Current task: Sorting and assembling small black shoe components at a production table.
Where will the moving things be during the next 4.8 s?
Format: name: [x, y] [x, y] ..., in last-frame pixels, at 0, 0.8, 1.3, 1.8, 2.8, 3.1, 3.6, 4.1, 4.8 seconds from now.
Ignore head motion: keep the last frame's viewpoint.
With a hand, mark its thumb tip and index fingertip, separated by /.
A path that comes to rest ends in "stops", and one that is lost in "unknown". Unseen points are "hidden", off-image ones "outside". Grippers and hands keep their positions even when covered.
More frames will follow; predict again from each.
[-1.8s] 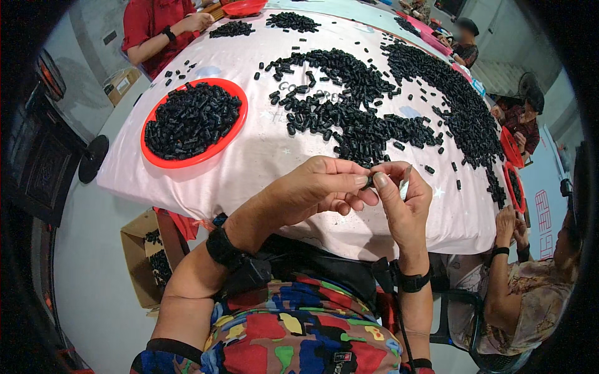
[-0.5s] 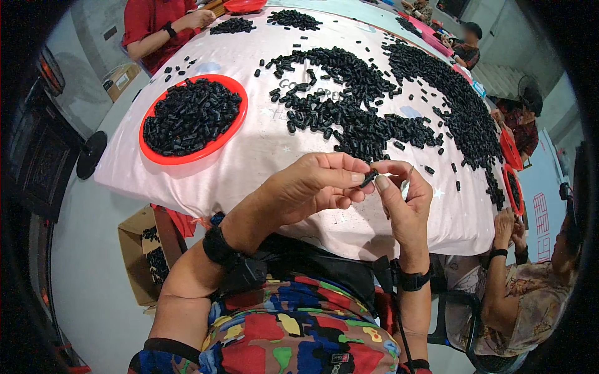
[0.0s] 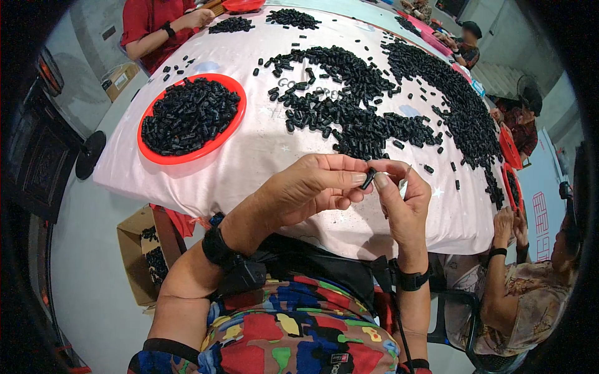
flat metal trimming blade: [404, 182] [381, 184] [379, 184] [378, 185] [400, 190] [397, 193] [394, 187] [382, 182] [379, 184]
right hand: [378, 177]/[372, 166] [352, 193]/[370, 190] [350, 194]/[372, 190] [349, 195]/[372, 191] [372, 181]/[381, 170] [369, 187]/[371, 170] [360, 186]/[371, 182] [354, 190]/[367, 183] [352, 191]/[368, 187]

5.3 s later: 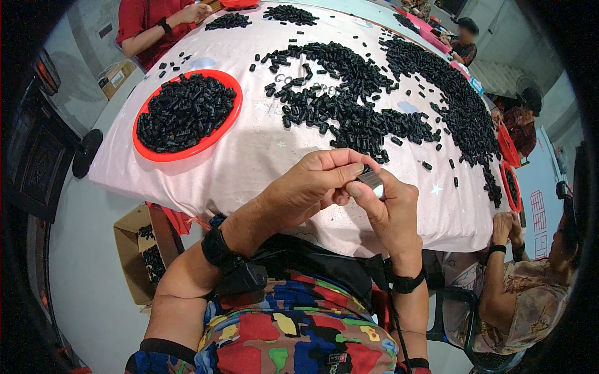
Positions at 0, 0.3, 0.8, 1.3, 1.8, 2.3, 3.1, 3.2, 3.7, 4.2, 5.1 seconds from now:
flat metal trimming blade: [373, 182] [378, 181] [395, 182] [380, 180] [377, 181] [377, 181] [394, 187] [393, 185] [408, 177] [403, 182] [403, 180]
right hand: [348, 187]/[362, 184] [352, 186]/[363, 180] [365, 176]/[372, 170] [351, 188]/[364, 181] [349, 188]/[367, 185] [349, 188]/[365, 185] [363, 180]/[370, 166] [363, 179]/[365, 166] [383, 166]/[377, 164] [373, 172]/[372, 165] [376, 171]/[371, 164]

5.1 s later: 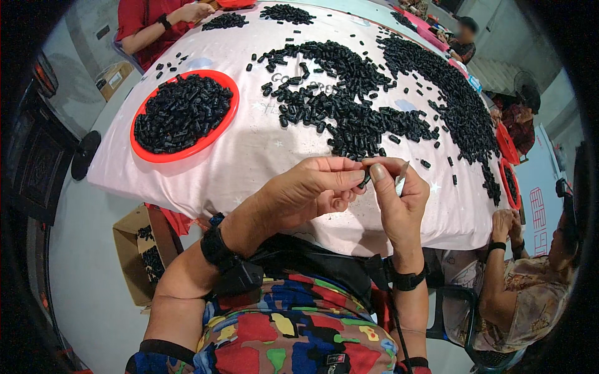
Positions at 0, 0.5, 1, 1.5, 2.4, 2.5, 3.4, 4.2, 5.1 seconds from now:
flat metal trimming blade: [402, 179] [381, 180] [376, 180] [374, 180] [404, 181] [403, 181] [394, 181] [379, 179] [397, 178]
small black plastic shoe component: [365, 178] [362, 173] [361, 175] [360, 175] [363, 178] [363, 178] [361, 163] [363, 172] [360, 175]
left hand: [358, 171]/[366, 174] [355, 168]/[366, 168] [354, 170]/[366, 168] [353, 168]/[364, 168] [358, 170]/[366, 176] [357, 170]/[366, 176] [354, 161]/[367, 160] [360, 162]/[376, 166] [355, 164]/[367, 162]
right hand: [374, 169]/[369, 163] [351, 187]/[362, 182] [348, 186]/[366, 185] [348, 185]/[362, 183] [375, 170]/[373, 166] [375, 171]/[372, 166] [365, 175]/[371, 172] [351, 184]/[366, 178] [367, 169]/[367, 168]

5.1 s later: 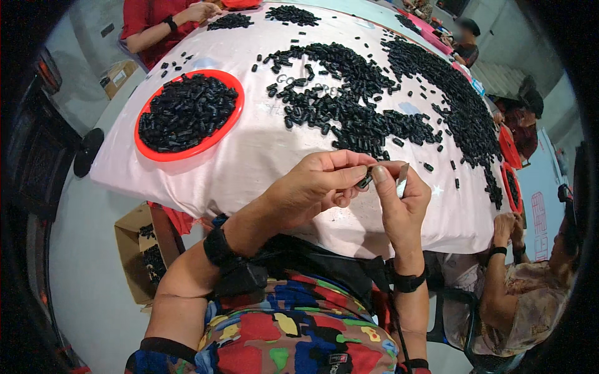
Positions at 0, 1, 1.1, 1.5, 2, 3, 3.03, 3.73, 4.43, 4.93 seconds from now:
flat metal trimming blade: [402, 180] [401, 161] [401, 161] [390, 165] [399, 178] [406, 181] [405, 181] [407, 180] [403, 184] [412, 179]
small black plastic shoe component: hidden hidden [344, 146] [347, 144] [365, 166] [370, 178] [370, 178] [368, 180] [369, 178] [367, 174]
left hand: [362, 166]/[373, 165] [334, 137]/[337, 128] [342, 148]/[344, 138] [350, 148]/[355, 140] [357, 156]/[367, 155] [361, 173]/[368, 176] [361, 173]/[368, 175] [362, 171]/[369, 176] [361, 174]/[372, 171] [362, 168]/[373, 169]
right hand: [373, 171]/[373, 170] [387, 162]/[387, 163] [387, 160]/[386, 163] [376, 166]/[376, 165] [371, 175]/[377, 171] [381, 172]/[378, 167] [382, 172]/[378, 167] [381, 175]/[374, 167] [369, 182]/[371, 167] [388, 170]/[385, 167]

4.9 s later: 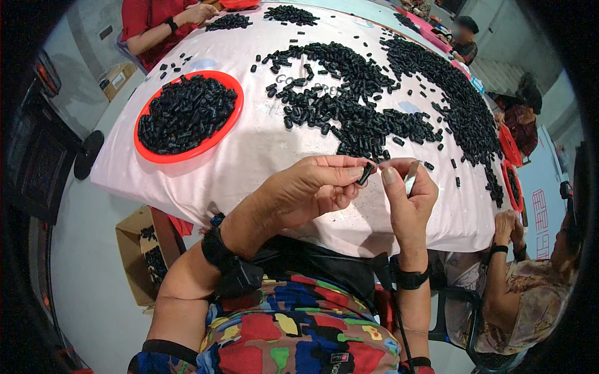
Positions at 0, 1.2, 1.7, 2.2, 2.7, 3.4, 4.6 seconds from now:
flat metal trimming blade: [411, 178] [379, 182] [379, 182] [374, 184] [394, 188] [386, 182] [380, 181]
right hand: [387, 169]/[383, 166] [351, 189]/[371, 187] [351, 189]/[372, 189] [350, 188]/[369, 188] [369, 182]/[369, 166] [360, 182]/[369, 178] [353, 185]/[368, 180]

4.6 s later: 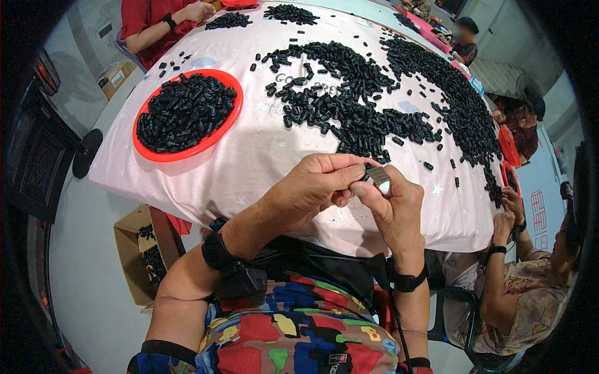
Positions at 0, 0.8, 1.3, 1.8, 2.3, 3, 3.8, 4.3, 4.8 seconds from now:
flat metal trimming blade: [380, 180] [376, 182] [399, 181] [406, 179] [399, 182] [400, 177] [389, 181] [382, 181] [389, 182]
right hand: [353, 185]/[368, 180] [350, 186]/[367, 183] [368, 178]/[372, 168] [379, 172]/[372, 166] [373, 175]/[369, 168] [374, 173]/[369, 172] [365, 182]/[374, 180] [354, 187]/[373, 186] [360, 182]/[368, 173]

